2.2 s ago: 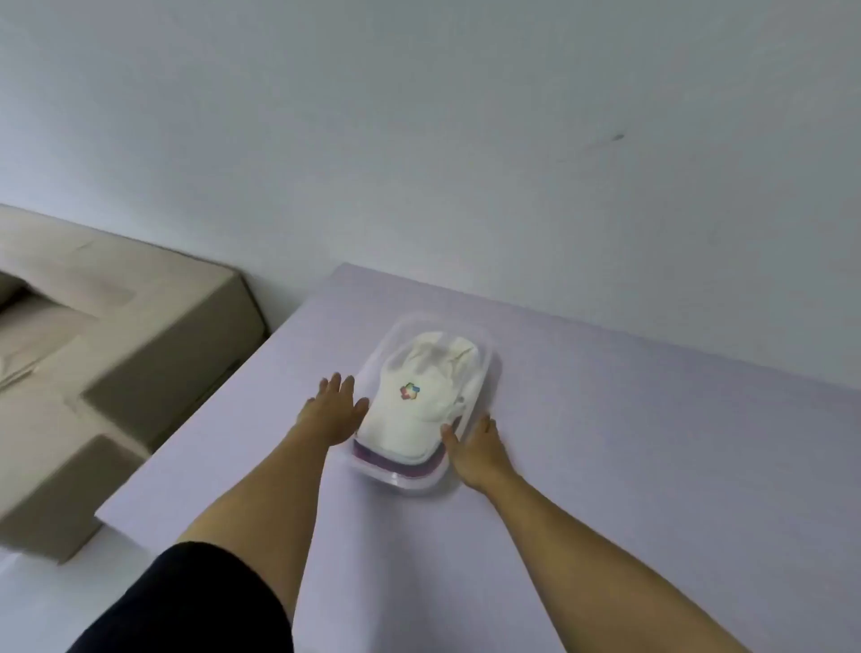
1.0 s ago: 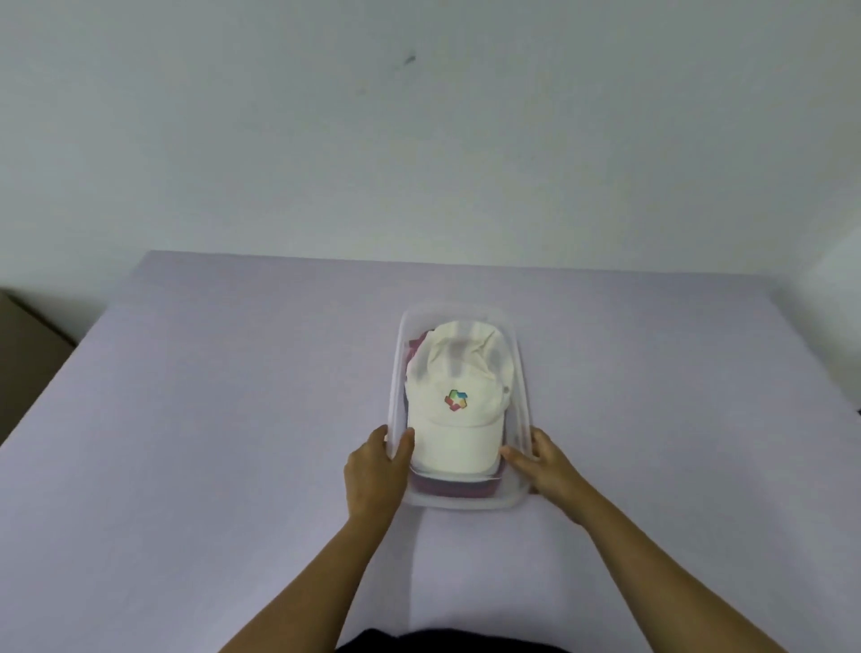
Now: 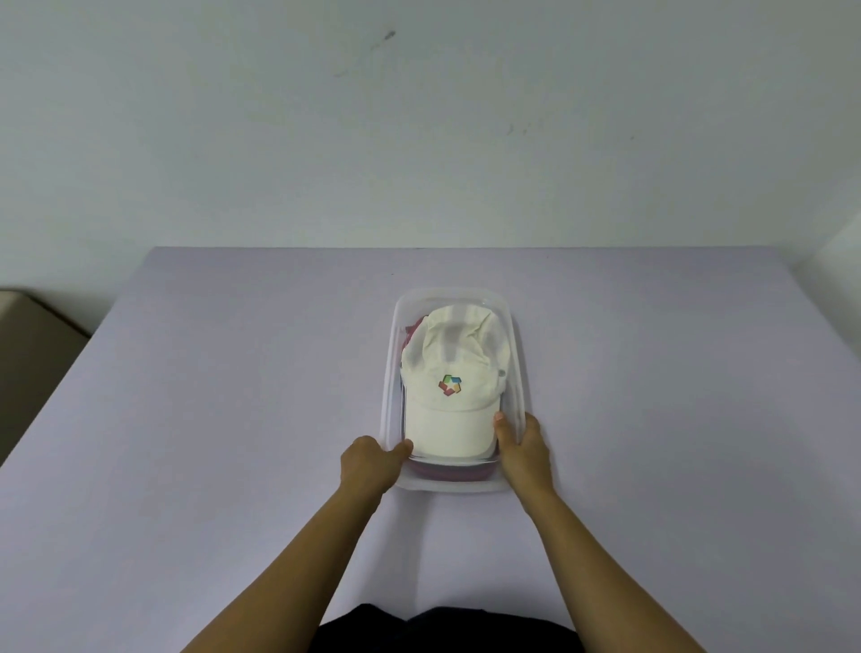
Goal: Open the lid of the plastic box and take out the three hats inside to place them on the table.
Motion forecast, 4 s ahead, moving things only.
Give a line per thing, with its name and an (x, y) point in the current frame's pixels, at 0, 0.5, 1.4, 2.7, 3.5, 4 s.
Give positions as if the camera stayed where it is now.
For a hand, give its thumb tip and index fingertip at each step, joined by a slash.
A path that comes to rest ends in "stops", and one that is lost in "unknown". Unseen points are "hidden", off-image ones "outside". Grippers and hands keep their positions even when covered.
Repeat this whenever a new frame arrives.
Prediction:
clear plastic lid: (453, 388) (454, 387) (451, 378) (336, 397) stops
white cap with colorful logo: (452, 382) (453, 383) (453, 384) (453, 384) (452, 380) (454, 353)
left hand: (408, 438)/(388, 459) (406, 433)/(373, 440) (412, 427)/(388, 433) (282, 446)/(271, 439) (405, 390)/(378, 369) (389, 393)/(385, 393)
right hand: (499, 412)/(521, 409) (500, 412)/(521, 409) (504, 408)/(513, 409) (513, 452)/(521, 406) (445, 477)/(439, 399) (479, 394)/(455, 361)

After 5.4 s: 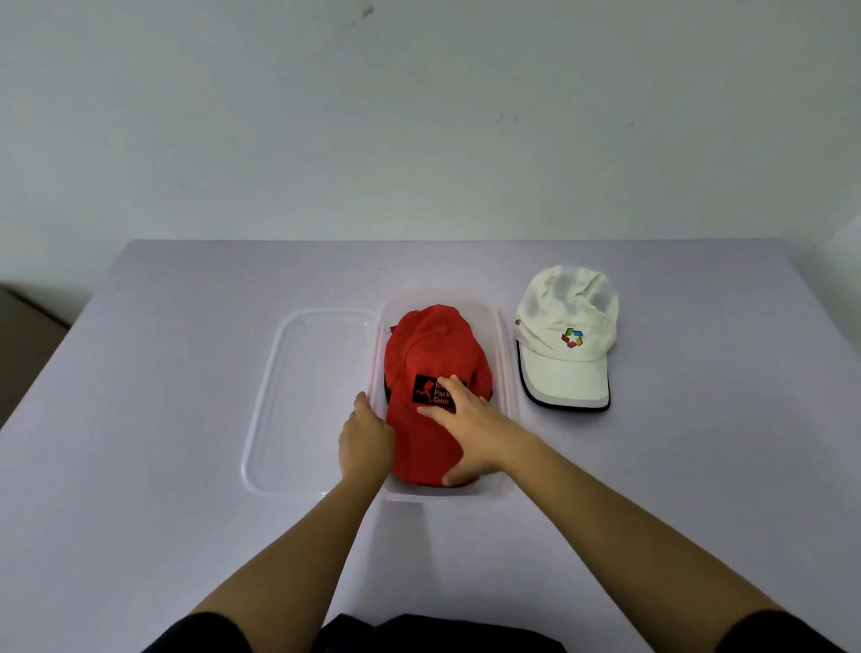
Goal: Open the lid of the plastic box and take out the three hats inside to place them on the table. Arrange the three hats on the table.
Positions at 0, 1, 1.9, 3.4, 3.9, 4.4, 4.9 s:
red cap with black patch: (435, 392) (589, 290) (689, 379) stops
dark gray cap with maroon brim: hidden (440, 413) (440, 413) (432, 391) (458, 365) (624, 486) (649, 507)
left hand: (374, 417)/(366, 398) (378, 418)/(369, 402) (371, 416)/(360, 399) (375, 413)/(364, 396) (411, 334)/(419, 336) (562, 430)/(557, 434) (620, 583)/(627, 482)
right hand: (445, 475)/(420, 403) (623, 383)/(612, 333) (590, 390)/(590, 347) (445, 445)/(428, 382) (497, 441)/(477, 386) (657, 575)/(710, 515) (697, 594)/(702, 510)

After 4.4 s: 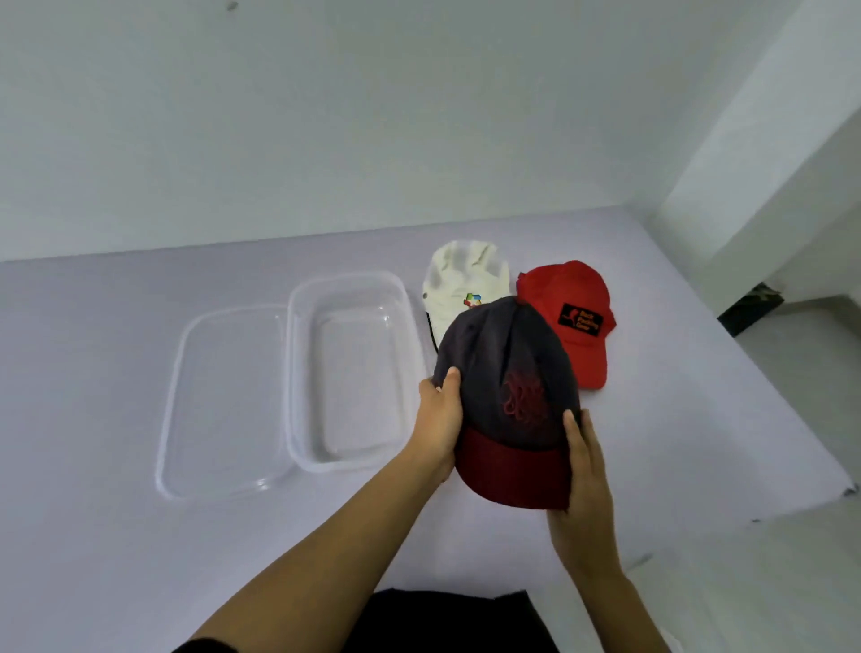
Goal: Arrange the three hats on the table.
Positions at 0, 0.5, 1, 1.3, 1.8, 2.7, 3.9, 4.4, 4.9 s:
dark gray cap with maroon brim: (511, 400) (536, 417) (537, 401) (546, 396) (556, 370) (534, 372) (542, 371) (550, 351) (539, 372)
left hand: (458, 366)/(458, 375) (521, 482)/(517, 400) (534, 453)/(517, 399) (535, 456)/(525, 390) (525, 423)/(506, 372) (488, 419)/(512, 410) (545, 403)/(538, 373) (541, 418)/(567, 384) (520, 297)/(486, 276)
right hand: (547, 467)/(572, 403) (583, 479)/(579, 413) (578, 436)/(572, 397) (580, 429)/(569, 396) (572, 421)/(582, 355) (570, 428)/(563, 364) (574, 401)/(566, 365) (605, 373)/(572, 359) (575, 404)/(558, 385)

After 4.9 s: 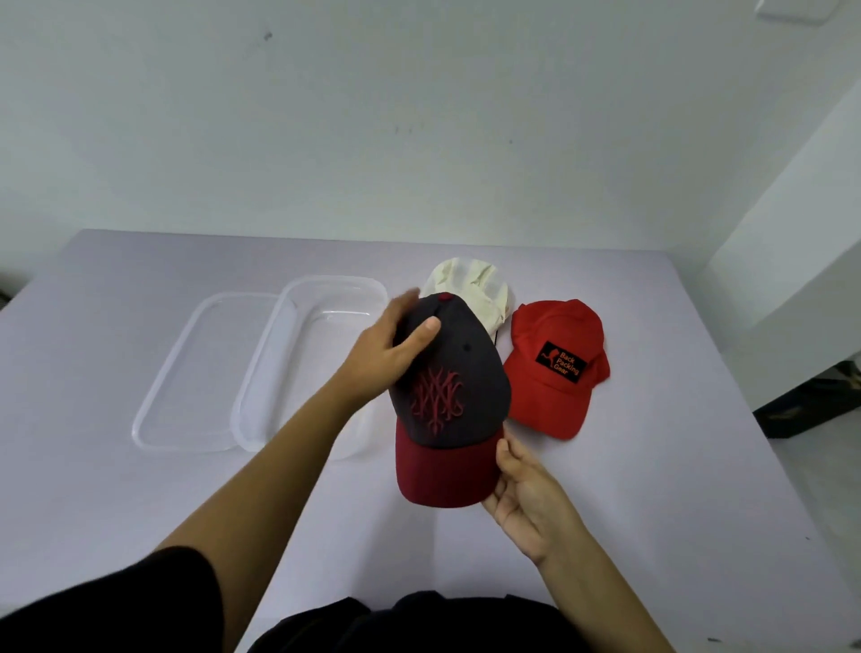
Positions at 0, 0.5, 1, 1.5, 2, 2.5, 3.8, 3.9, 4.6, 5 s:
red cap with black patch: (557, 364) (557, 364) (557, 364) (557, 364) (557, 364) (557, 364) (568, 352) (572, 351) (592, 356) (593, 363)
dark gray cap with maroon brim: (448, 400) (446, 437) (460, 444) (450, 453) (448, 447) (444, 448) (451, 442) stops
left hand: (438, 321)/(426, 297) (454, 347)/(459, 341) (458, 379)/(464, 383) (444, 398)/(438, 390) (413, 400)/(419, 416) (397, 405)/(408, 416) (554, 400)/(542, 365) (557, 398)/(552, 367) (553, 405)/(559, 357) (528, 382)/(534, 378)
right hand: (492, 444)/(478, 420) (501, 405)/(521, 374) (490, 383)/(476, 382) (471, 400)/(475, 414) (485, 413)/(477, 424) (482, 414)/(480, 425) (599, 415)/(605, 381) (601, 412)/(606, 378) (603, 405)/(621, 385) (610, 425)/(634, 383)

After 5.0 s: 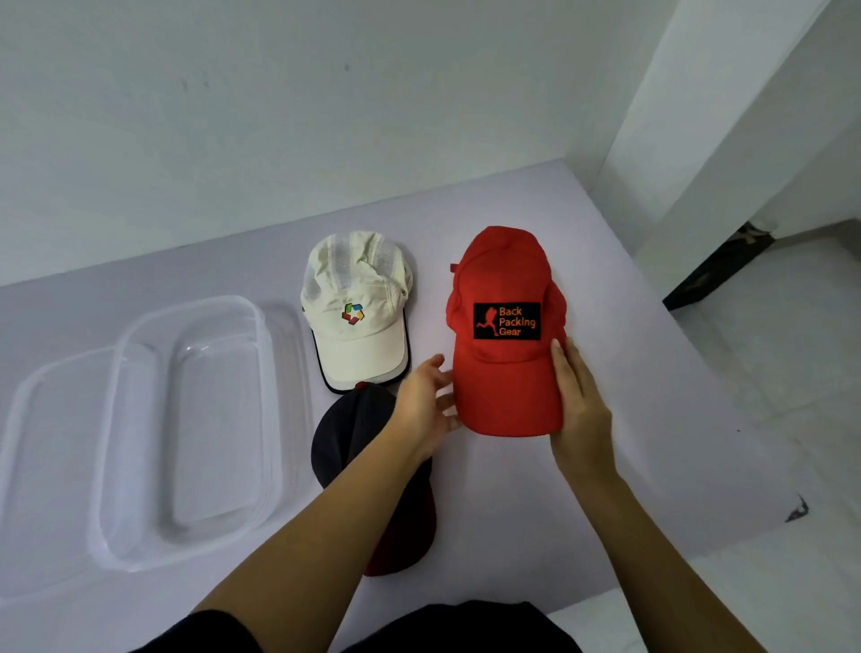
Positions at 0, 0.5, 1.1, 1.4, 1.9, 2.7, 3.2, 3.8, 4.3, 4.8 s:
red cap with black patch: (507, 330) (491, 343) (488, 345) (486, 341) (482, 338) (482, 352) (478, 403) (500, 393) (489, 396) (490, 385)
left hand: (443, 374)/(451, 361) (432, 340)/(461, 351) (437, 340)/(454, 342) (417, 337)/(441, 345) (439, 367)/(464, 370) (425, 274)/(450, 270) (463, 285)/(455, 342) (471, 326)/(457, 338) (454, 359)/(445, 360) (443, 342)/(441, 339)
right hand: (539, 394)/(553, 344) (551, 341)/(521, 351) (532, 336)/(501, 350) (548, 341)/(505, 351) (521, 350)/(481, 358) (560, 353)/(513, 359) (546, 323)/(520, 301) (500, 323)/(503, 314) (525, 366)/(524, 350) (524, 348)/(515, 346)

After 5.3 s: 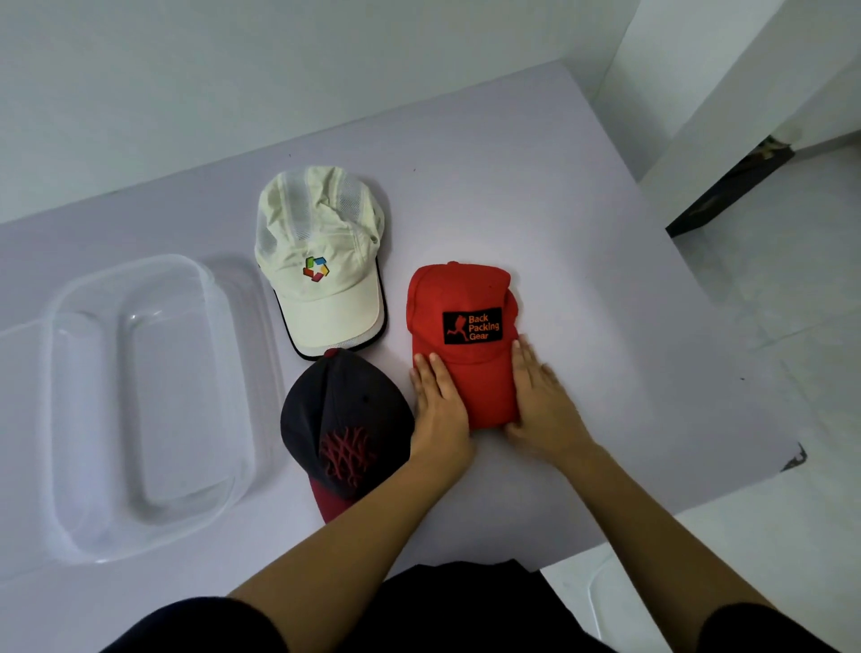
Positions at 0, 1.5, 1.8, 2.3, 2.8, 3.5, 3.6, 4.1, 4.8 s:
white cap with colorful logo: (321, 263) (321, 263) (321, 263) (321, 263) (321, 263) (331, 267) (331, 262) (326, 242) (298, 195)
red cap with black patch: (465, 339) (475, 344) (485, 348) (484, 349) (488, 353) (483, 362) stops
left hand: (462, 424)/(427, 356) (403, 311)/(403, 304) (425, 313)/(436, 310) (436, 307)/(433, 307) (432, 305)/(426, 304) (277, 306)/(304, 279) (282, 311)/(305, 277) (319, 328)/(303, 254) (270, 265)/(238, 214)
right hand: (513, 423)/(521, 349) (524, 288)/(517, 278) (508, 285)/(490, 296) (531, 283)/(524, 306) (532, 287)/(521, 285) (377, 308)/(346, 272) (374, 321)/(337, 267) (337, 313)/(310, 249) (320, 247)/(302, 178)

